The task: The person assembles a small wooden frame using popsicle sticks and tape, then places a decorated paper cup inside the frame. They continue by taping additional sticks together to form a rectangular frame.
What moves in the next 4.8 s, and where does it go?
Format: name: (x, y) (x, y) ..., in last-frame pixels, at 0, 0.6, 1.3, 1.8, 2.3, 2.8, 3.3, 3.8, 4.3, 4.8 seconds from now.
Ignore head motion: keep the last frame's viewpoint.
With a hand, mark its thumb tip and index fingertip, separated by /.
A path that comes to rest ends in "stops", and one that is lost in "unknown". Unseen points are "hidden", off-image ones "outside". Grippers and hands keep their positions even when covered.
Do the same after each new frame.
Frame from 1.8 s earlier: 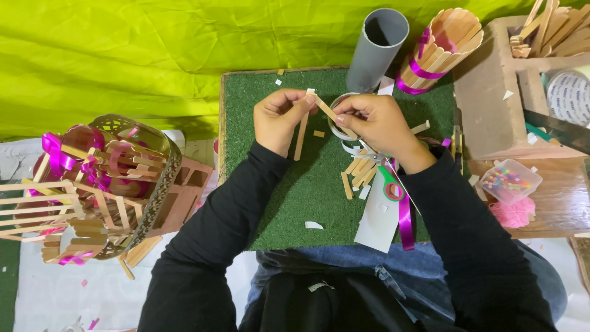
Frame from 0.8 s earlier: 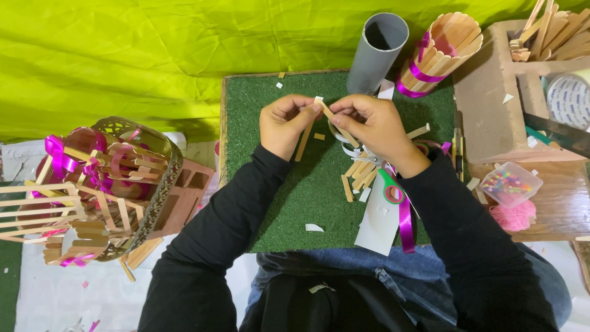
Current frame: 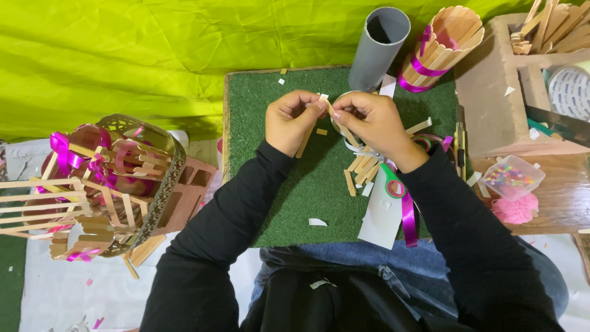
wooden popsicle stick with taped tip: (310, 127) (314, 121) (321, 122) (323, 124) (322, 122) (329, 131) (328, 140) (331, 142) (330, 136) (332, 142)
plain wooden popsicle stick: (343, 124) (345, 151) stops
left hand: (323, 104)/(322, 101) (325, 111)/(328, 103) (337, 114)/(334, 101) (338, 114)/(335, 103) (334, 114)/(335, 104) (338, 116)/(340, 102) (338, 121)/(338, 108) stops
right hand: (335, 115)/(331, 112) (344, 98)/(338, 91) (339, 107)/(346, 99) (340, 106)/(347, 98) (342, 100)/(345, 100) (345, 99)/(345, 98) (342, 101)/(342, 104) (339, 103)/(341, 106) (349, 99)/(347, 97) (343, 102)/(342, 105)

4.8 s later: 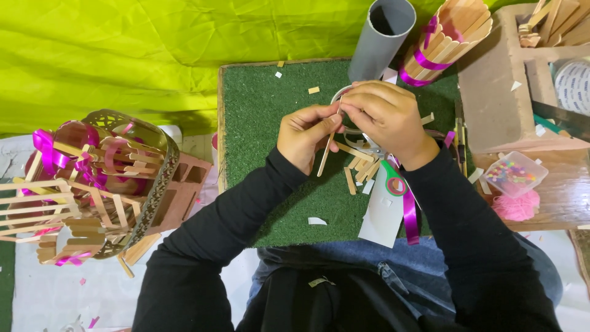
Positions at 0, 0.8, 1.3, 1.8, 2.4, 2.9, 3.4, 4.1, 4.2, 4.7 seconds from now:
left hand: (337, 117)/(338, 106) (336, 117)/(337, 107) (340, 120)/(341, 109) (339, 121)/(342, 110) (338, 120)/(341, 110) (339, 115)/(339, 101) (329, 109)/(329, 95) (336, 115)/(335, 101) (336, 116)/(336, 103) (338, 118)/(340, 108)
right hand: (342, 98)/(342, 101) (343, 100)/(341, 103) (343, 100)/(345, 109) (345, 99)/(349, 112) (351, 103)/(356, 115) (347, 100)/(347, 97) (341, 107)/(328, 102) (339, 96)/(340, 98) (340, 98)/(341, 100) (340, 99)/(340, 106)

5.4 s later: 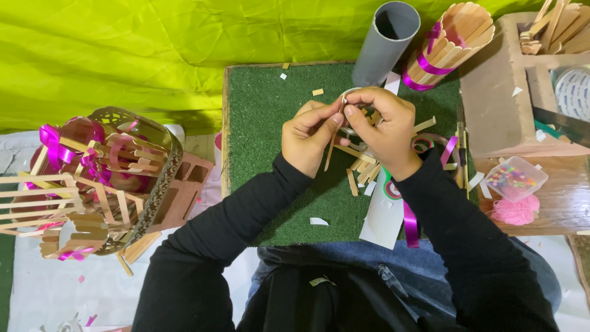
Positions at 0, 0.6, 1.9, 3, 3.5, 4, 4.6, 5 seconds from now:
wooden popsicle stick with taped tip: (335, 134) (299, 104) (317, 123) (326, 128) (331, 131) stops
plain wooden popsicle stick: (348, 150) (348, 150) (365, 113) (372, 108) stops
left hand: (340, 112)/(341, 100) (295, 88)/(299, 74) (325, 110)/(330, 98) (329, 112)/(331, 104) (333, 114)/(332, 106) stops
right hand: (349, 102)/(348, 101) (363, 96)/(374, 104) (350, 107)/(350, 110) (353, 100)/(352, 99) (350, 103)/(351, 101) stops

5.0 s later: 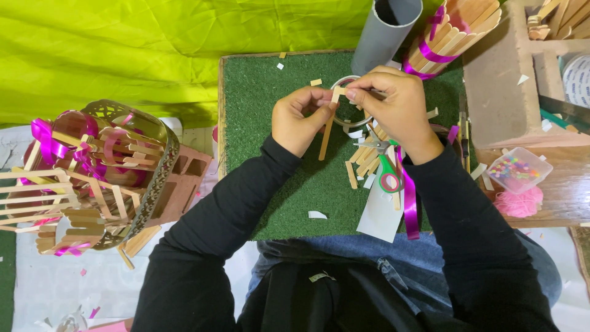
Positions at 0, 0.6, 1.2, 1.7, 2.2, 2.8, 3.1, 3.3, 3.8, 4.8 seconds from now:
wooden popsicle stick with taped tip: (329, 124) (329, 124) (324, 128) (313, 122) (309, 120) (313, 115) stops
plain wooden popsicle stick: (369, 98) (368, 98) (361, 98) (353, 97) (349, 100) (350, 86) stops
left hand: (333, 106)/(333, 97) (335, 108)/(336, 98) (326, 97)/(328, 95) (318, 91)/(320, 89) (316, 87)/(317, 87) (311, 80)/(316, 76) (312, 77)/(307, 72) (313, 78)/(312, 79) (315, 79)/(315, 76) (314, 81)/(294, 63)
right hand: (347, 92)/(349, 91) (347, 93)/(349, 92) (351, 93)/(346, 92) (356, 98)/(352, 97) (353, 102)/(347, 100) (362, 89)/(357, 82) stops

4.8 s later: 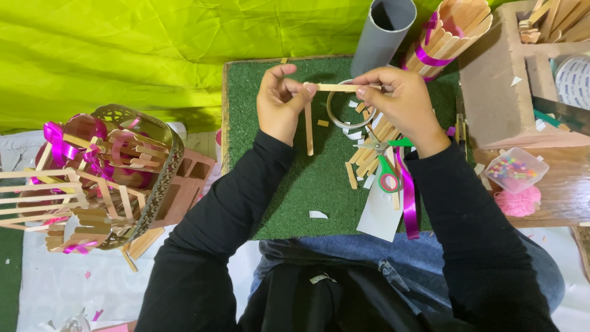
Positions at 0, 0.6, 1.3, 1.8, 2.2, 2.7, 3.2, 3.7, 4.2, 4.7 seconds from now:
wooden popsicle stick with taped tip: (308, 118) (304, 113) (301, 110) (313, 80) (289, 63) (294, 67) (298, 71) (302, 75) (315, 76) (296, 70)
plain wooden popsicle stick: (345, 88) (337, 80) (339, 77) (357, 51) (327, 19) (338, 26) (342, 30) (340, 33) (360, 35) (339, 28)
plain wooden popsicle stick: hidden hidden hidden hidden hidden hidden hidden (339, 123) (353, 123) (340, 115)
left hand: (312, 86)/(293, 69) (304, 84)/(287, 68) (304, 81)/(292, 74) (313, 93)/(315, 84) (294, 77)/(291, 67) (296, 81)/(292, 73) (303, 86)/(299, 83) (308, 90)/(302, 88) (325, 110)/(316, 97) (309, 112)/(301, 93)
right hand: (359, 90)/(355, 83) (368, 79)/(365, 71) (368, 75)/(365, 73) (395, 55)/(391, 47) (356, 115)/(354, 116) (363, 164)/(359, 165) (342, 169)/(338, 169) (319, 123)/(318, 110) (322, 122)/(334, 106) (368, 115)/(366, 107)

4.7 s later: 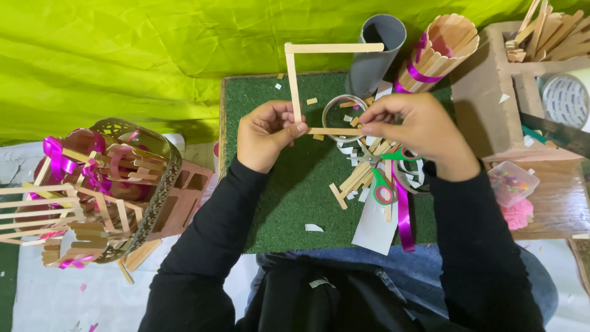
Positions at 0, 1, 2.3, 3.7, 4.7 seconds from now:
wooden popsicle stick with taped tip: (294, 87) (320, 103) (299, 97) (301, 99) (290, 94)
plain wooden popsicle stick: (336, 48) (370, 93) (348, 93) (343, 104) (336, 95)
plain wooden popsicle stick: (337, 131) (338, 157) (313, 152) (300, 152) (297, 148)
left hand: (306, 127)/(299, 109) (313, 140)/(310, 120) (288, 136)/(286, 122) (281, 131)/(270, 119) (274, 126)/(260, 113)
right hand: (364, 131)/(362, 124) (388, 95)/(392, 85) (319, 148)/(318, 148) (368, 99)/(367, 90) (363, 137)/(355, 131)

